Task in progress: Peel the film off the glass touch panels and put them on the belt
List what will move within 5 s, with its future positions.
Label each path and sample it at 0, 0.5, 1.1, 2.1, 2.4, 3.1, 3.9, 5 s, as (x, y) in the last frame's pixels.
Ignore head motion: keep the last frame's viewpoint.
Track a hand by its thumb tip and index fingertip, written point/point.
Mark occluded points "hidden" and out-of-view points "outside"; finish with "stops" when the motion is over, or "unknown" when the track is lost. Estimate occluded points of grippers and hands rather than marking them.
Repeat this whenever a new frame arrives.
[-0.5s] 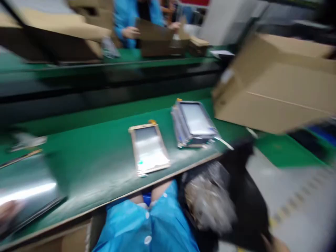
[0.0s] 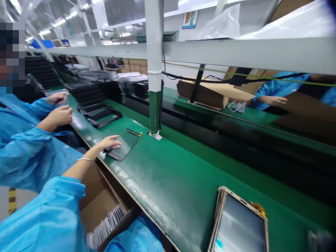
glass touch panel: (242, 225) (242, 225) (242, 225) (242, 225) (242, 225) (242, 225) (242, 225) (237, 232)
left hand: (121, 136)/(122, 137) (189, 185)/(190, 176) outside outside outside outside outside (230, 221)/(227, 204)

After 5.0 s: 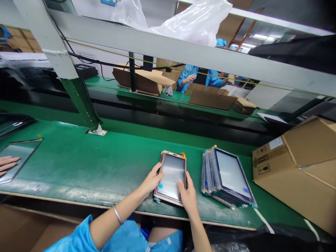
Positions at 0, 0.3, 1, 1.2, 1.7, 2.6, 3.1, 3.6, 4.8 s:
glass touch panel: (172, 177) (176, 175) (161, 199) (153, 204) (146, 216) (150, 215) (158, 215) (158, 168) (163, 187)
left hand: (166, 172)/(165, 163) (170, 169)/(170, 163) (158, 194)/(163, 190) (155, 198)/(161, 197) (149, 218)/(158, 219) (151, 214)/(157, 219) (160, 205)/(164, 209) (150, 168)/(153, 159) (151, 185)/(161, 178)
right hand: (180, 180)/(185, 171) (182, 179)/(185, 172) (187, 174)/(185, 181) (186, 184)/(183, 190) (179, 191)/(178, 199) (185, 197)/(181, 194) (192, 221)/(186, 223) unknown

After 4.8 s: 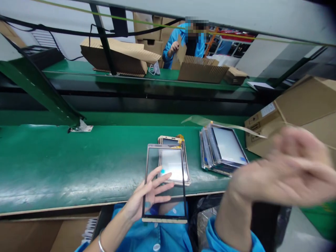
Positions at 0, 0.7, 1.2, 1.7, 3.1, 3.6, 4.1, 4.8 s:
glass touch panel: (165, 183) (159, 163) (66, 162) (28, 177) stops
glass touch panel: (174, 160) (174, 160) (174, 160) (174, 160) (171, 170) (168, 197) (161, 207) (156, 208)
left hand: (151, 177)/(161, 167) (150, 174)/(149, 158) (61, 165)/(59, 157) (92, 163)/(97, 153) (158, 170)/(149, 152) (158, 191)/(166, 184) (159, 201)/(166, 197) (157, 199)/(164, 197)
right hand: (269, 155)/(265, 159) (186, 201)/(184, 206) unknown

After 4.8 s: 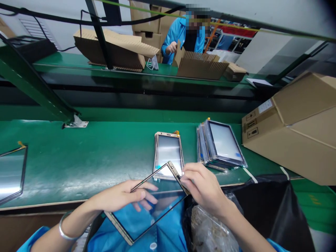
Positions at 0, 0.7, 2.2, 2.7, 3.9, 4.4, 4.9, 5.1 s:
glass touch panel: (148, 203) (151, 208) (145, 194) (163, 202) (158, 158) (155, 162) (148, 164) (158, 170)
left hand: (151, 194)/(159, 192) (152, 200)/(161, 199) (150, 188)/(157, 186) (168, 194)/(173, 193) (150, 155)/(154, 147) (145, 161)/(146, 148) (141, 169)/(143, 152) (148, 169)/(153, 158)
right hand: (184, 174)/(180, 179) (181, 173)/(177, 175) (206, 170)/(206, 174) (195, 185)/(191, 186) unknown

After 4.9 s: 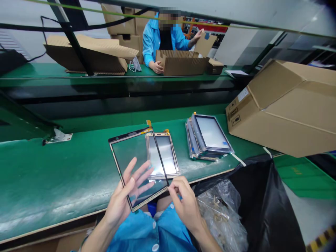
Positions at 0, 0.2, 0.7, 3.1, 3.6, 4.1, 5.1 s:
glass touch panel: (139, 169) (150, 173) (139, 165) outside outside outside hidden
glass touch panel: (162, 155) (162, 155) (162, 155) (162, 155) (161, 157) (163, 154) (149, 208)
left hand: (132, 175)/(133, 157) (140, 173)/(145, 161) (134, 173)/(133, 156) (17, 166)/(20, 161) (152, 158)/(150, 150) (159, 145)/(162, 145) (150, 196)/(156, 196)
right hand: (172, 191)/(170, 197) (166, 183)/(167, 191) (179, 193)/(177, 192) (183, 171)/(182, 166) (174, 159)/(173, 153) (174, 159)/(172, 152) (174, 168)/(169, 168)

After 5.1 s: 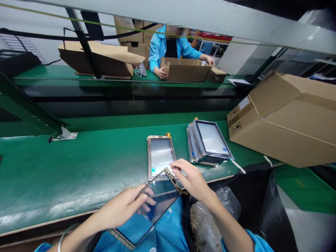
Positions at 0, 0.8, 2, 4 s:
glass touch panel: (149, 208) (146, 212) (145, 212) (142, 159)
left hand: (150, 196)/(156, 197) (152, 193)/(152, 198) (149, 200)/(154, 204) (136, 159)/(138, 149)
right hand: (174, 170)/(169, 170) (181, 177)/(179, 179) (173, 176)/(172, 182) (221, 211)/(220, 216)

